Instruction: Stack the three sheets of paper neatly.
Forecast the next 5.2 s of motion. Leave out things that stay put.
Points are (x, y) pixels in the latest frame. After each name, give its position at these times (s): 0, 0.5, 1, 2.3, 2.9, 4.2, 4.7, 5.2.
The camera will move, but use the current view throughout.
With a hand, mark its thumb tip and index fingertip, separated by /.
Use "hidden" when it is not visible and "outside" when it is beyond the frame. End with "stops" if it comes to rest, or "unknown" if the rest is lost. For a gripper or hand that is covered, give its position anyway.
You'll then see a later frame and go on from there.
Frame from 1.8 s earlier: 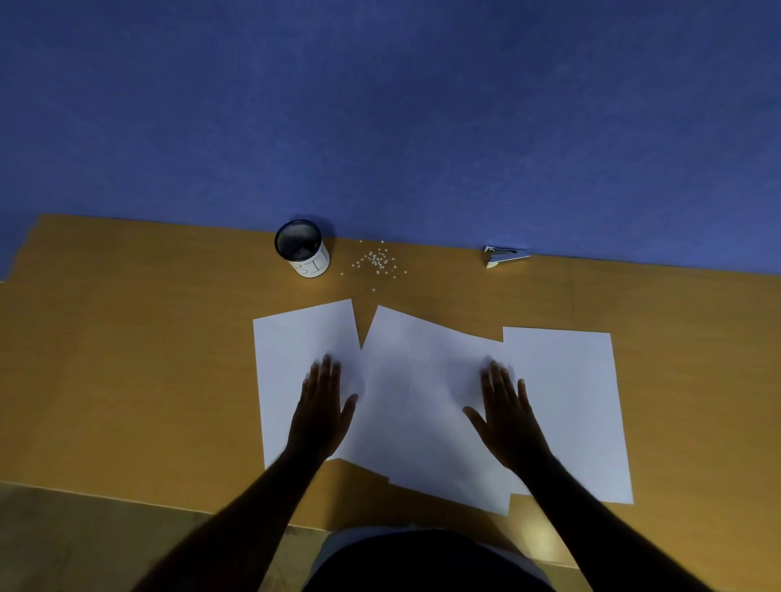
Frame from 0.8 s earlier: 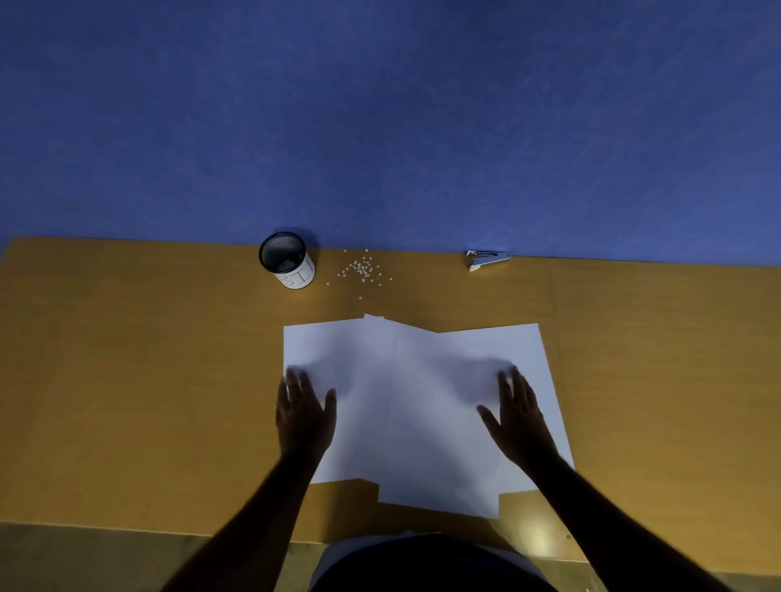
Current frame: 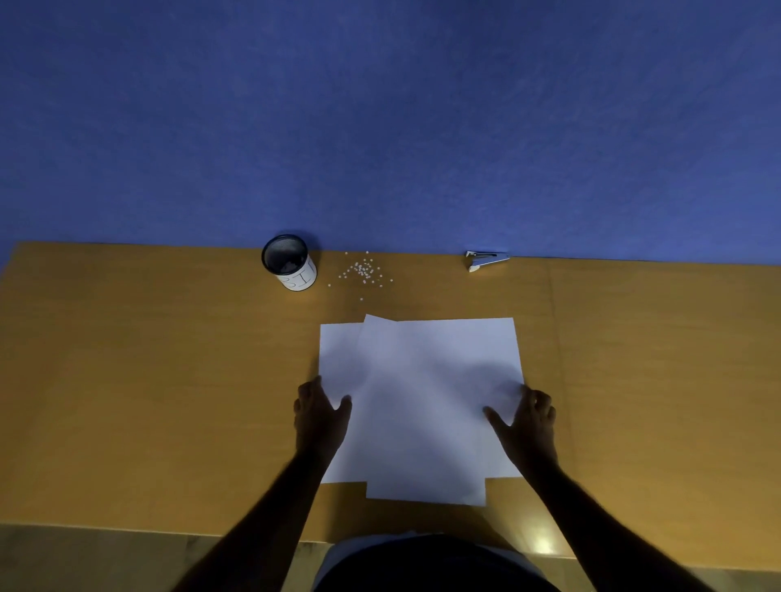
white paper sheet: (425, 415) (416, 408) (417, 409) (427, 405) (439, 329) (434, 333) (431, 336) (441, 337)
white paper sheet: (478, 393) (459, 391) hidden hidden hidden hidden hidden hidden
left hand: (349, 398)/(317, 379) (367, 402)/(342, 380) (377, 397)/(349, 374) (391, 379)/(389, 362) (395, 344)/(392, 322) (399, 345)/(391, 323) (399, 347)/(389, 327) (407, 353)/(404, 332)
right hand: (482, 414)/(519, 392) (480, 417)/(502, 389) (478, 416)/(493, 393) (471, 377)/(465, 370) (477, 340)/(477, 321) (472, 339)/(479, 324) (456, 344)/(464, 330) (465, 343)/(473, 325)

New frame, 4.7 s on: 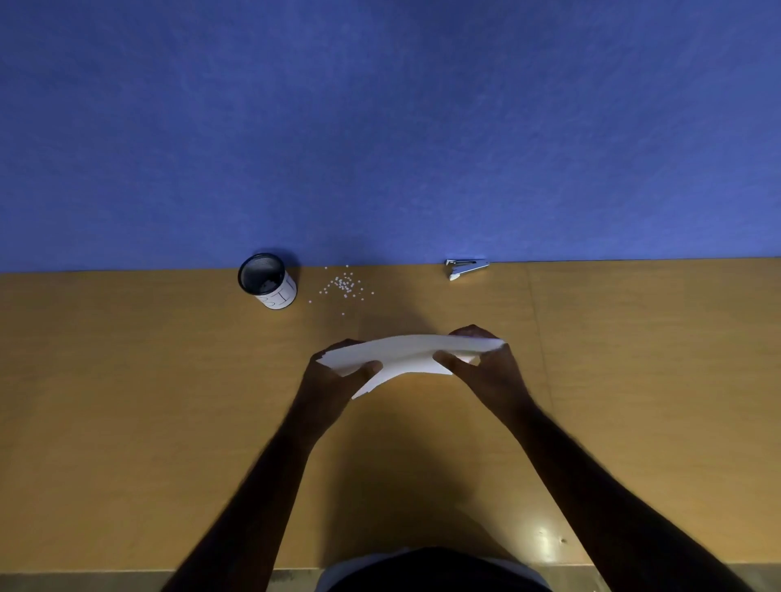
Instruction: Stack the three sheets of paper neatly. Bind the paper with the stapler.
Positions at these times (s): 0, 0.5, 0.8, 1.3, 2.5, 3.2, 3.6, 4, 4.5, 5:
white paper sheet: (410, 353) (419, 353) (417, 353) (415, 355) (423, 355) (419, 347) (402, 352) (393, 352) (391, 348) (394, 355)
left hand: (378, 365)/(368, 345) (387, 371)/(382, 350) (387, 369)/(378, 347) (384, 365)/(375, 348) (393, 368)/(388, 355) (393, 354)/(383, 340) (376, 329)/(364, 318) (364, 328)/(356, 320) stops
right hand: (436, 358)/(444, 343) (444, 357)/(452, 338) (441, 359)/(448, 339) (440, 359)/(447, 340) (444, 366)/(450, 341) (442, 358)/(449, 331) (446, 320)/(435, 324) (460, 294)/(464, 272) (457, 294)/(456, 259) (453, 280)/(459, 270)

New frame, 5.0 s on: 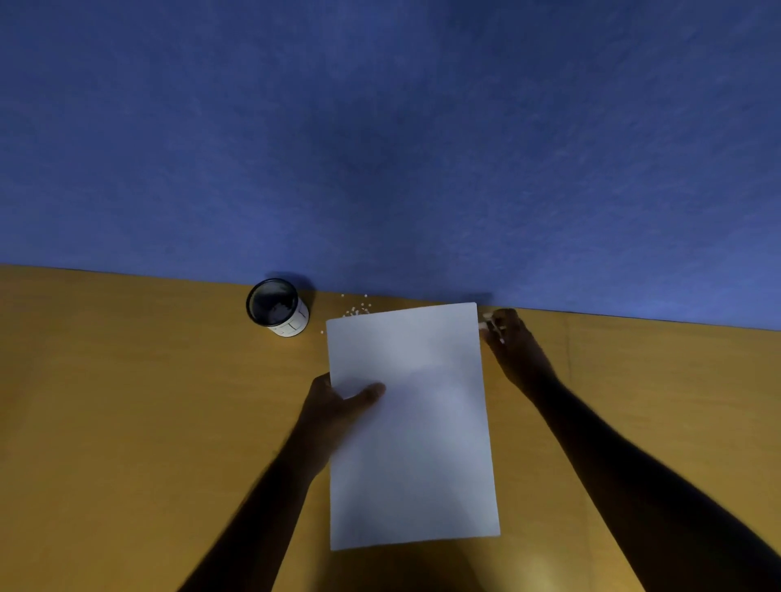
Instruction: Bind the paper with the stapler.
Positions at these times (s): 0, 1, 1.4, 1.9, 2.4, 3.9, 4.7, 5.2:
white paper sheet: (410, 422) (432, 502) (428, 512) (422, 500) (420, 504) (402, 489) (405, 447) (416, 433)
small stapler: (491, 326) (417, 395) (406, 412) (400, 412) (395, 414) (475, 330) (504, 321) (495, 317)
left hand: (382, 387)/(373, 373) (406, 454)/(393, 429) (421, 461)/(379, 403) (399, 448)/(378, 410) (399, 446)/(379, 407) (377, 440)/(363, 411) (385, 404)/(376, 389) (397, 390)/(389, 379)
right hand: (482, 329)/(491, 317) (391, 413)/(384, 359) (374, 432)/(370, 377) (365, 428)/(362, 378) (357, 424)/(360, 391) (450, 339)/(444, 316) (490, 331)/(490, 304) (492, 327)/(488, 305)

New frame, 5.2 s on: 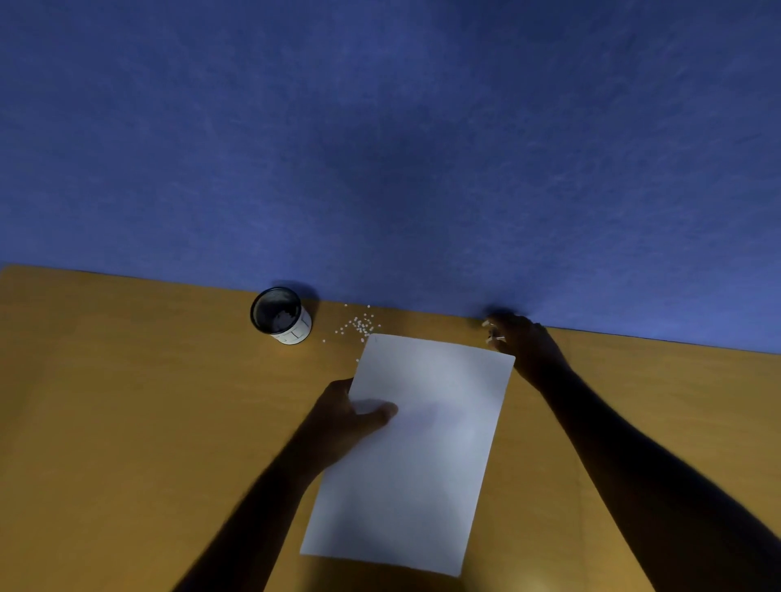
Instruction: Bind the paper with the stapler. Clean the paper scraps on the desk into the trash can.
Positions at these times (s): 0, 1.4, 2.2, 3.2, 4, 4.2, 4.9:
white paper sheet: (412, 447) (412, 445) (432, 519) outside outside outside (468, 535)
left hand: (395, 403)/(387, 391) (393, 403)/(383, 391) (398, 463)/(366, 382) unknown
right hand: (493, 342)/(489, 321) (480, 369)/(493, 336) (513, 452)/(497, 421) outside/(672, 588) outside/(595, 557) outside/(611, 518) (555, 521)/(544, 481)

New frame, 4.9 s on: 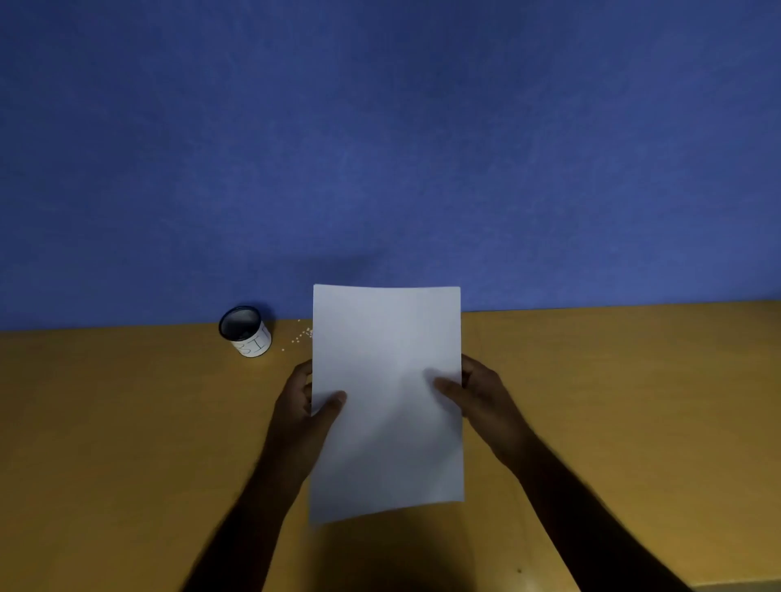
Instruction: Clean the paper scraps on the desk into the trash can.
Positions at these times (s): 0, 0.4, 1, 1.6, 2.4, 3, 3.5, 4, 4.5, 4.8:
white paper sheet: (387, 400) (405, 408) (446, 404) (451, 410) (453, 403) stops
left hand: (343, 392)/(331, 359) (364, 398)/(358, 375) (409, 393)/(409, 393) (412, 396)/(404, 392) (319, 430)/(312, 412) (264, 389)/(228, 374) (272, 375)/(228, 366) stops
right hand: (439, 377)/(431, 359) (454, 399)/(451, 386) (484, 398)/(485, 387) (489, 406)/(496, 396) (466, 412)/(466, 407) (379, 412)/(375, 407) (335, 353)/(332, 339) (328, 347)/(314, 334) (318, 337)/(301, 331) (327, 336)/(321, 329)

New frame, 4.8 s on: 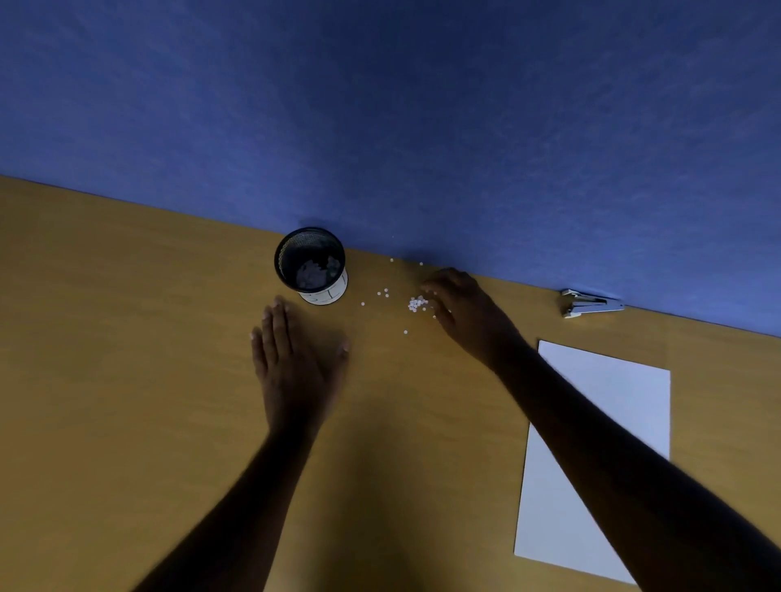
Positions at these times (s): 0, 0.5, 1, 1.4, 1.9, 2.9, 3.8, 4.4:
white paper scraps: (417, 303) (416, 303) (411, 304) (426, 284) (315, 250) (315, 265) stops
right hand: (435, 303)/(425, 286) (414, 309)/(416, 300) (415, 303)/(419, 304) (428, 280)/(425, 284) (313, 241)/(325, 250) (311, 249)/(308, 240) (321, 235)/(320, 224) (422, 302)/(416, 274)

